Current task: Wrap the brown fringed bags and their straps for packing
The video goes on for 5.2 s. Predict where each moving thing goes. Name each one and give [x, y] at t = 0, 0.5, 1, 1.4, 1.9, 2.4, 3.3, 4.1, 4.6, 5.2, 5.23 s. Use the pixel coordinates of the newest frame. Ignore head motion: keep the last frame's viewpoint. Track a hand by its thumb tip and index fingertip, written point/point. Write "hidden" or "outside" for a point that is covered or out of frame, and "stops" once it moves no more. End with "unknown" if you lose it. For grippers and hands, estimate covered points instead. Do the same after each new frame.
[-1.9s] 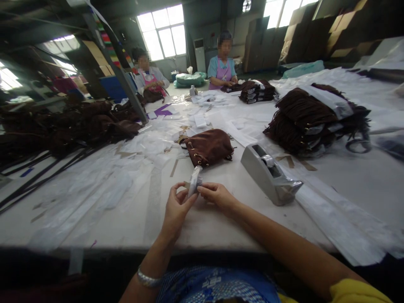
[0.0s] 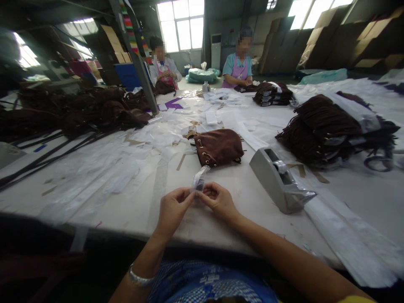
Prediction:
coiled plastic-wrapped strap: [199, 184] [202, 183] [201, 183] [204, 181] [205, 179] [205, 180] [202, 185] [202, 185] [205, 187] stops
left hand: [196, 193]/[196, 191] [197, 193]/[198, 190] [196, 193]/[195, 191] [198, 195]/[201, 189] [196, 198]/[203, 184] [200, 190]/[199, 186] [199, 195]/[196, 188] stops
right hand: [199, 194]/[201, 190] [199, 190]/[206, 190] [199, 193]/[204, 192] [202, 190]/[207, 191] [203, 191]/[205, 187] [203, 189]/[201, 188] [316, 181]/[312, 183] [286, 206]/[286, 209] [200, 194]/[202, 196] stops

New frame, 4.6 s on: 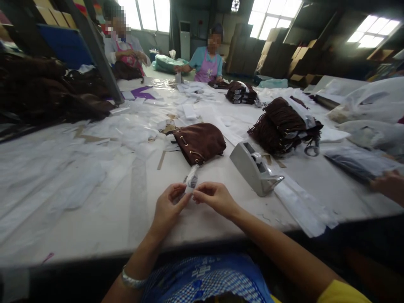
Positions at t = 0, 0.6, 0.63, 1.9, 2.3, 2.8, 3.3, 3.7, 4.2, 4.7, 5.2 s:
brown drawstring bag: [200, 141] [200, 141] [200, 141] [200, 141] [201, 141] [206, 141] [207, 143] [209, 144] [211, 145] [207, 147] [207, 147]
coiled plastic-wrapped strap: [191, 183] [191, 183] [191, 183] [192, 187] [208, 191] [212, 201] stops
short brown strap with buckle: hidden hidden hidden hidden hidden [172, 136] [153, 124] [152, 145] [158, 142] [152, 147] [151, 172]
left hand: [190, 194]/[185, 187] [189, 195]/[184, 187] [188, 195]/[184, 187] [191, 198]/[187, 191] [209, 193]/[213, 190] [171, 131]/[169, 129] [142, 118]/[138, 117] [156, 150]/[151, 151] [131, 177]/[132, 169] [142, 152]/[139, 147] [142, 177]/[145, 172]
right hand: [193, 193]/[194, 195] [190, 192]/[194, 196] [191, 192]/[194, 196] [199, 188]/[197, 187] [193, 163]/[193, 149] [215, 159]/[211, 152] [218, 162]/[214, 153] [160, 152]/[151, 138] [169, 143]/[167, 140] [167, 151]/[161, 146] [146, 178]/[139, 174]

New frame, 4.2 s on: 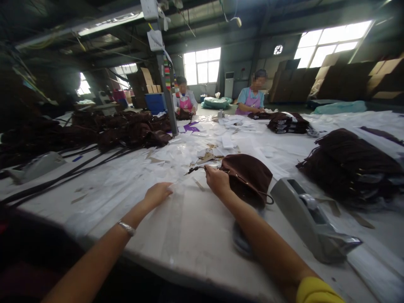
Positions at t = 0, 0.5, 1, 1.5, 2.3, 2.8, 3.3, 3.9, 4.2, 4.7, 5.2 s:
short brown strap with buckle: [198, 168] [193, 172] [189, 193] [193, 196] [193, 198] [194, 198] [192, 191] [190, 200] [188, 202] [187, 204] [189, 200]
clear plastic sleeve: hidden hidden hidden hidden hidden [129, 167] [164, 191] [176, 212] [172, 208] [173, 209] [165, 205]
left hand: [174, 194]/[175, 187] [186, 176]/[184, 171] [183, 196]/[186, 192] [123, 180]/[125, 180] [119, 180]/[119, 176] [123, 162]/[122, 164] [159, 186]/[164, 183] [172, 212]/[179, 211] [173, 205]/[171, 202] [176, 204]/[171, 201] [164, 202]/[161, 201]
right hand: [206, 170]/[205, 167] [204, 177]/[200, 172] [186, 197]/[181, 193] [188, 199]/[187, 202] [188, 199]/[186, 203] [188, 200]/[187, 205] [189, 195]/[186, 199] [184, 205]/[181, 208] [183, 208]/[179, 208] [183, 207]/[180, 210] [183, 199]/[183, 204]

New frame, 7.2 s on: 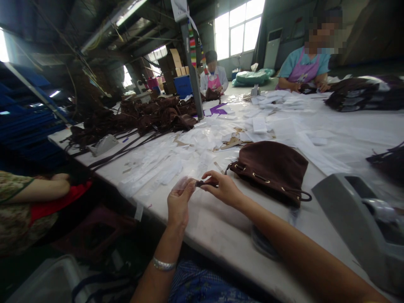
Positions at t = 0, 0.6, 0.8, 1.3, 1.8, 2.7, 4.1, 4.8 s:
short brown strap with buckle: [201, 183] [201, 182] [202, 183] [199, 183] [195, 181] [197, 196] [220, 178] [203, 187]
clear plastic sleeve: [187, 183] [187, 180] [187, 181] [191, 182] [191, 181] [195, 196] [218, 179] [203, 187]
left hand: [194, 183]/[190, 178] [193, 182]/[186, 174] [195, 184]/[180, 170] [198, 184]/[186, 171] [201, 183]/[192, 173] [195, 192]/[196, 192] [221, 179]/[219, 179] [199, 192]/[197, 191]
right hand: [202, 188]/[203, 180] [203, 188]/[203, 182] [203, 188]/[204, 182] [201, 189]/[203, 182] [207, 185]/[205, 174] [213, 185]/[207, 176] [226, 177]/[225, 180] [221, 177]/[220, 178]

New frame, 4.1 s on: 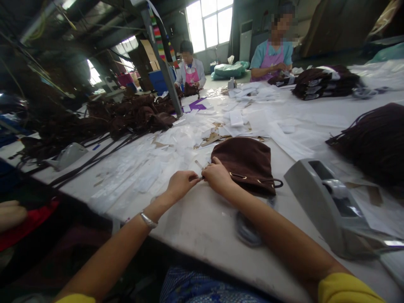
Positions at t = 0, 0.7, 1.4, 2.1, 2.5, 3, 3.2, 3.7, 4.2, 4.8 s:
brown drawstring bag: [243, 163] [242, 163] [242, 164] [235, 166] stops
short brown strap with buckle: [199, 178] [182, 191] [176, 194] [179, 217] [185, 231] [203, 233] [207, 227] [208, 228] [208, 230] [209, 231]
clear plastic sleeve: [198, 179] [182, 191] [176, 194] [180, 214] [185, 228] [203, 231] [206, 225] [208, 228] [208, 230] [209, 231]
left hand: [200, 180]/[198, 179] [177, 197]/[176, 195] [154, 209]/[156, 202] [166, 232]/[164, 209] [170, 232]/[175, 211] [204, 216]/[203, 209] [209, 218]/[207, 209] [202, 222]/[199, 199] [204, 228]/[211, 214] [204, 227]/[208, 213]
right hand: [205, 176]/[205, 179] [200, 177]/[200, 178] [204, 179]/[197, 172] [172, 244]/[168, 239] [189, 249]/[182, 243] [211, 254]/[202, 253] [212, 248]/[209, 246] [208, 235]/[217, 227] [208, 235]/[221, 230] [219, 228]/[214, 219]

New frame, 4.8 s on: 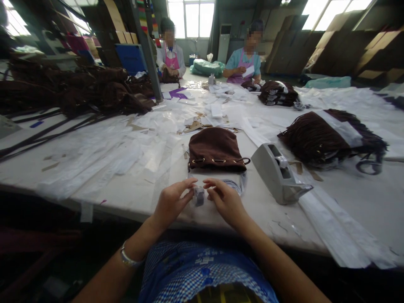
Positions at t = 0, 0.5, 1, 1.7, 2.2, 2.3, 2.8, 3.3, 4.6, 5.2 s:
short brown strap with buckle: [199, 194] [196, 195] [194, 198] [196, 192] [192, 195] [190, 196] [186, 192] [169, 176] [177, 181] [185, 181]
clear plastic sleeve: [199, 194] [196, 195] [194, 198] [196, 192] [192, 195] [190, 196] [186, 192] [169, 176] [177, 181] [185, 181]
left hand: [195, 192]/[197, 181] [193, 192]/[194, 177] [192, 185]/[192, 191] [191, 190]/[197, 188] [189, 194]/[195, 189] [188, 194]/[193, 190] [182, 190]/[185, 191] [160, 176]/[162, 178] [169, 187]/[174, 180] [177, 181]/[178, 175]
right hand: [208, 190]/[203, 184] [204, 192]/[196, 189] [205, 194]/[197, 192] [201, 192]/[195, 190] [199, 191]/[192, 191] [197, 192]/[191, 192] [197, 188]/[187, 184] [167, 178]/[162, 181] [174, 180]/[176, 181] [187, 178]/[184, 175]

